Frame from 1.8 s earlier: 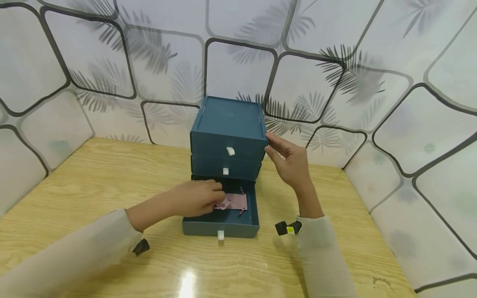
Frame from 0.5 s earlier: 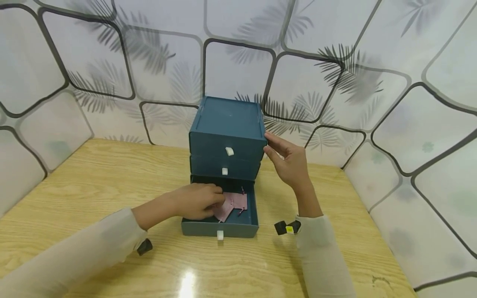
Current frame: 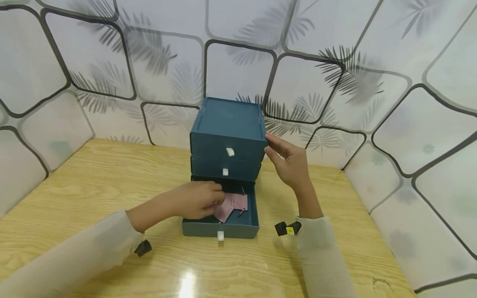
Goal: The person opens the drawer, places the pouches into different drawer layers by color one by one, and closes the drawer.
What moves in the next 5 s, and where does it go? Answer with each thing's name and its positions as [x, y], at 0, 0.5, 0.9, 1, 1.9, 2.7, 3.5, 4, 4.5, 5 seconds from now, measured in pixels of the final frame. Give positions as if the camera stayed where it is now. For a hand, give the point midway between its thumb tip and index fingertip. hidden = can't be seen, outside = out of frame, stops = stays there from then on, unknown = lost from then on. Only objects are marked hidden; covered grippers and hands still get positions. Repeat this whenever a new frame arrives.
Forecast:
left hand: [217, 207] [219, 209] [218, 216] [219, 220] [224, 240] [222, 245] [225, 247] [226, 243] [225, 243] [222, 243]

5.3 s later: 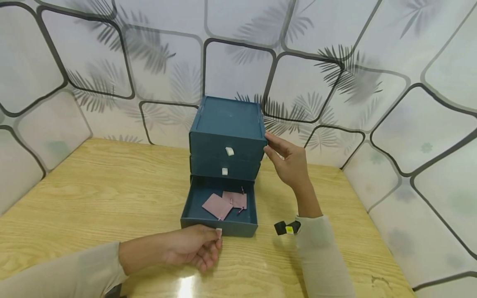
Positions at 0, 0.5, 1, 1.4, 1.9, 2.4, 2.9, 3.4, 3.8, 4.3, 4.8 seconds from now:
teal drawer with white pull tab: [219, 212] [219, 211] [220, 209] [220, 206] [221, 204] [221, 203] [221, 201] [221, 199] stops
left hand: [221, 242] [221, 240] [221, 237] [222, 234] [222, 230] [223, 227] [222, 225] [222, 222] [222, 220] stops

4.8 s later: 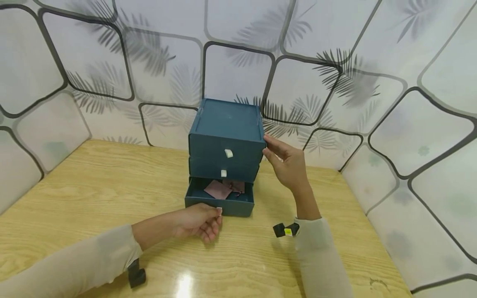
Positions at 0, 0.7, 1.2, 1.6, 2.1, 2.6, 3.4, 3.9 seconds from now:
left hand: [221, 218] [221, 216] [221, 213] [221, 211] [221, 210] [221, 207] [222, 204] [222, 202]

